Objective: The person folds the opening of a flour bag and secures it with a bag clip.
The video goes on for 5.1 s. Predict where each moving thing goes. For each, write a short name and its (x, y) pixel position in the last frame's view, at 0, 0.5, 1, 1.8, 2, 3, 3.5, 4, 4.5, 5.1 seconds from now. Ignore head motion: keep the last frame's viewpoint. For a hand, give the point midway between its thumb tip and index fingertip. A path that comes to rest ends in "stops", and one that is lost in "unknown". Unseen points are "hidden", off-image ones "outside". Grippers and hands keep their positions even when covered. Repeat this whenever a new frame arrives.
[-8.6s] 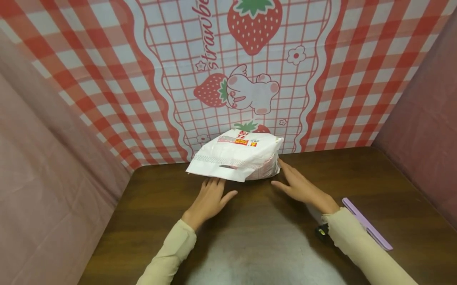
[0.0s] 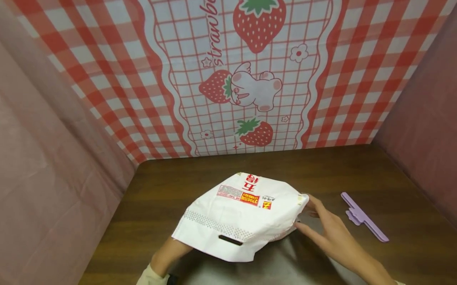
white flour bag with red print: (244, 214) (240, 215) (240, 213) (247, 206) (247, 207) (253, 198) (254, 190) stops
right hand: (302, 211) (299, 210) (297, 210) (302, 204) (305, 201) (315, 183) unknown

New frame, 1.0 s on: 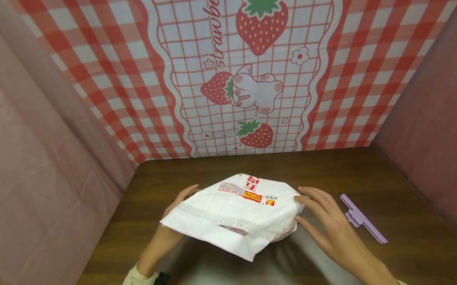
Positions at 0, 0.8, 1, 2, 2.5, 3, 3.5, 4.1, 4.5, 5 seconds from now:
white flour bag with red print: (241, 214) (249, 206) (249, 207) (254, 198) (256, 191) (257, 188) (258, 187) (255, 189) (257, 191) (265, 193)
left hand: (203, 197) (204, 191) (203, 190) (210, 178) (212, 167) (215, 169) (215, 168) (205, 166) (204, 161) (269, 158)
right hand: (299, 210) (303, 204) (306, 201) (316, 184) unknown

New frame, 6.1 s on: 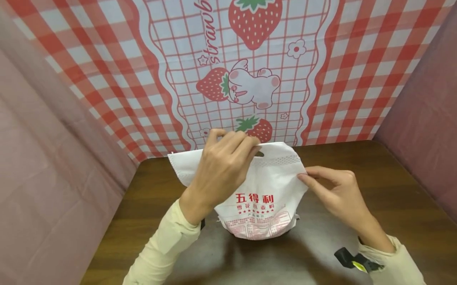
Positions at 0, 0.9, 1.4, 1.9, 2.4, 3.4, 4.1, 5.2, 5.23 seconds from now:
white flour bag with red print: (251, 190) (251, 189) (253, 190) (253, 191) (256, 197) (254, 199) (255, 202) stops
left hand: (263, 146) (261, 148) (263, 149) (262, 150) (275, 153) (267, 164) (258, 173) (251, 171) (250, 172)
right hand: (304, 178) (308, 187) (312, 194) (311, 192) (312, 192) (311, 194) (309, 187) (306, 190) (306, 190)

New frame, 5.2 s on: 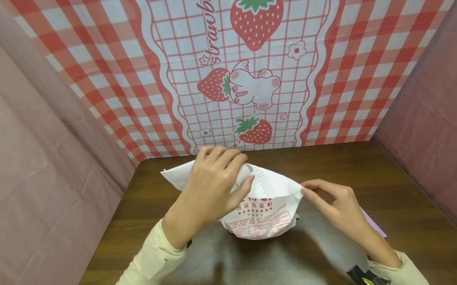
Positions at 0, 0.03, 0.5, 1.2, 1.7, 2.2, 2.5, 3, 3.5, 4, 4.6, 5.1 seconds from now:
left hand: (253, 170) (252, 170) (249, 175) (248, 178) (255, 180) (251, 179) stops
right hand: (306, 189) (306, 189) (306, 192) (282, 187) (262, 182) (263, 183) (266, 181) (272, 182) (279, 182) (285, 183) (293, 185) (297, 185)

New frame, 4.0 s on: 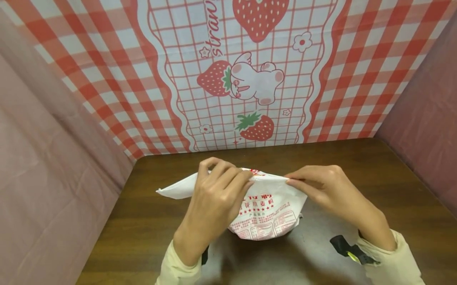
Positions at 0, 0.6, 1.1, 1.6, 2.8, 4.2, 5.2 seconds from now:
purple bag clip: hidden hidden hidden hidden hidden (365, 209) (374, 218)
right hand: (291, 183) (300, 184) (303, 185) (308, 190) (312, 192) (358, 218) (380, 208)

